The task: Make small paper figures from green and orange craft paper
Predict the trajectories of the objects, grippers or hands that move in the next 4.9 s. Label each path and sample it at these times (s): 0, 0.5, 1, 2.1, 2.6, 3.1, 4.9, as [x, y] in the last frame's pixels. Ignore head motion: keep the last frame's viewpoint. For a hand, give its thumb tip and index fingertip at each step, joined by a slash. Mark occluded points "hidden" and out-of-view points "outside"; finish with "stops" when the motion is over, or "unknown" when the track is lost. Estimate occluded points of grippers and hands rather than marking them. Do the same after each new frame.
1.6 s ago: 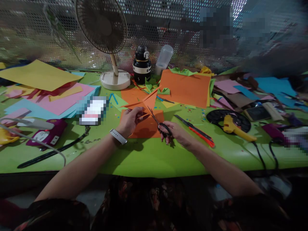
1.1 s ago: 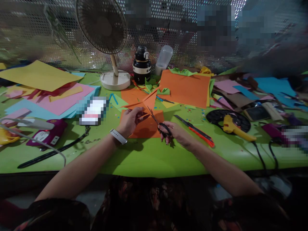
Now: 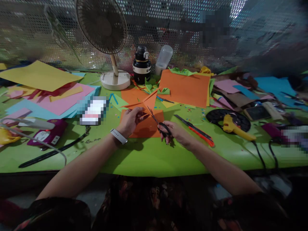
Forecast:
folded orange paper figure: [146, 103] [146, 103] [147, 103] [149, 103] [149, 103] [150, 104] [152, 107]
left hand: [143, 109]/[143, 111] [143, 108]/[142, 111] [145, 107]/[143, 112] [145, 108]/[144, 112] [145, 108]/[144, 113] [147, 109]/[145, 113] [149, 112]/[149, 114]

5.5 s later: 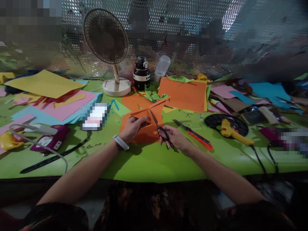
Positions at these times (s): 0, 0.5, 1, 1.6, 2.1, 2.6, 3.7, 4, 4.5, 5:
folded orange paper figure: [151, 112] [151, 112] [151, 112] [151, 113] [146, 111] [154, 117] [151, 130] stops
black-handled scissors: [159, 128] [159, 128] [160, 129] [160, 129] [181, 112] [191, 119] stops
left hand: [148, 117]/[149, 121] [148, 117]/[149, 121] [149, 118]/[150, 121] [149, 118]/[150, 121] [143, 114]/[142, 116] [147, 119]/[146, 121] [144, 128]/[146, 128] [144, 130]/[146, 129] [143, 129]/[145, 129] [146, 134]/[147, 134]
right hand: [157, 131]/[161, 135] [157, 131]/[161, 135] [157, 131]/[161, 135] [157, 131]/[162, 135] [178, 117]/[184, 119] [191, 113]/[191, 111] [156, 132]/[153, 131] [155, 128]/[154, 128] [155, 130]/[154, 121] [155, 128]/[154, 122]

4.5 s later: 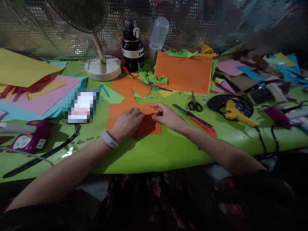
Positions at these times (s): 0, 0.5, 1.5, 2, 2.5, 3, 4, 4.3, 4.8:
left hand: [139, 118]/[141, 118] [142, 123]/[144, 122] [147, 128]/[147, 127] [148, 130]/[145, 129] [150, 129]/[151, 122] [150, 129]/[151, 122] [151, 129]/[151, 123] [150, 128]/[150, 123] [152, 131]/[154, 122]
right hand: [153, 118]/[151, 108] [152, 116]/[151, 108] [152, 114]/[147, 110] [157, 111]/[152, 109] [156, 128]/[153, 119] stops

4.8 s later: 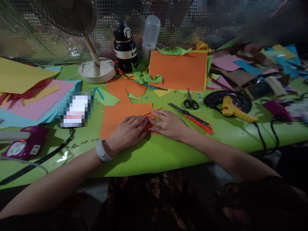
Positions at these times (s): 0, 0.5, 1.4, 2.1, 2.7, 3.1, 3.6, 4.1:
left hand: [147, 132]/[149, 123] [150, 135]/[150, 123] [149, 134]/[146, 128] [148, 124]/[140, 122] [152, 125]/[138, 128] [151, 127]/[136, 131] [142, 115]/[139, 116] [134, 118]/[138, 116]
right hand: [151, 130]/[149, 120] [153, 129]/[151, 119] [153, 122]/[158, 121] [152, 122]/[159, 121] [152, 121]/[159, 122] [153, 122]/[162, 121] [156, 120]/[162, 121] [149, 128]/[160, 130]

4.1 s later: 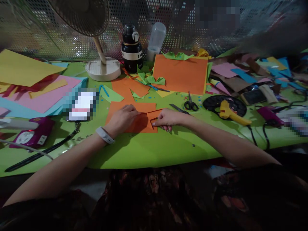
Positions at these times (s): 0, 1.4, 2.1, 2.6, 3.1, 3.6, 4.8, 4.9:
left hand: [137, 115]/[141, 114] [142, 119]/[145, 116] [142, 123]/[148, 120] [142, 121]/[145, 120] [139, 120]/[144, 118] [139, 122]/[146, 120] [139, 123]/[144, 123] [139, 123]/[144, 123]
right hand: [152, 126]/[162, 128] [150, 119]/[148, 116] [151, 118]/[148, 118] [152, 118]/[149, 117] [151, 119]/[147, 118] [155, 119]/[149, 119] stops

